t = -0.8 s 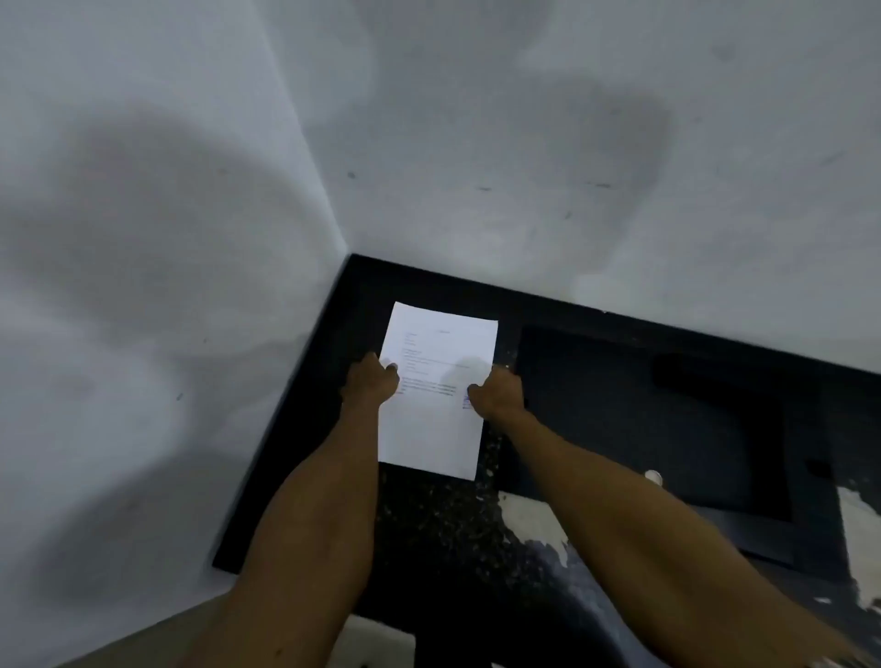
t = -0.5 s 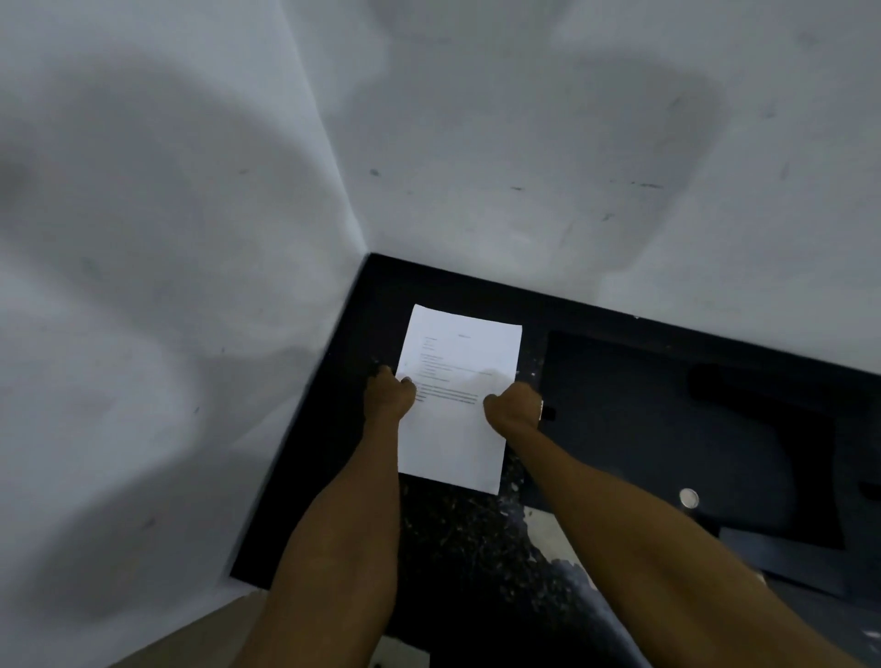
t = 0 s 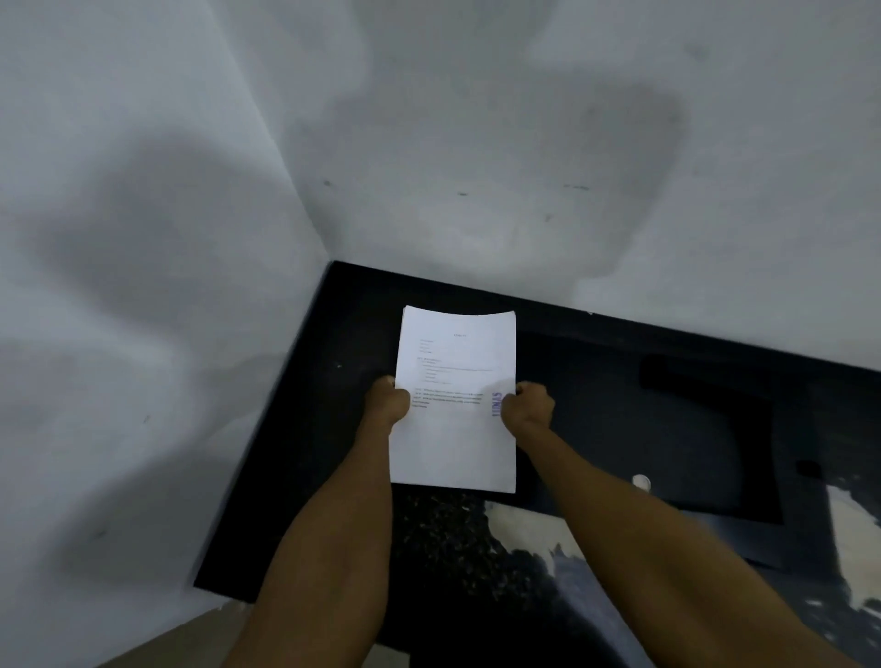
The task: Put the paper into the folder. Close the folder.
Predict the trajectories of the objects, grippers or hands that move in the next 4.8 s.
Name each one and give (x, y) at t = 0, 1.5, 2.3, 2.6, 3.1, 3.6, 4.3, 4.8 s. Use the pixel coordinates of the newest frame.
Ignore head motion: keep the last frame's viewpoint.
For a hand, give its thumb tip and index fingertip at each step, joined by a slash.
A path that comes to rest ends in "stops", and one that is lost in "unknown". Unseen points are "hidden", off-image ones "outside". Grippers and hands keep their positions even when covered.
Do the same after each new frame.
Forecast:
white printed paper sheets: (454, 399) (626, 440) (727, 453) (729, 454) (729, 454) (729, 454) hidden hidden
black document folder: (658, 448) (658, 448) (658, 448) (658, 448) (660, 441) (710, 445) (790, 476) (759, 467)
left hand: (399, 397)/(408, 393) (580, 428)/(576, 426) (726, 453)/(691, 438) (659, 398)/(634, 377) (605, 351)/(588, 330) (751, 296)/(693, 274) (790, 421)/(749, 399) (732, 468)/(719, 421)
right hand: (518, 402)/(508, 407) (781, 485)/(815, 462) (799, 485)/(822, 459) (805, 486)/(822, 464) (804, 476)/(810, 476) (804, 468)/(815, 476) outside/(870, 464) (850, 498)/(839, 494)

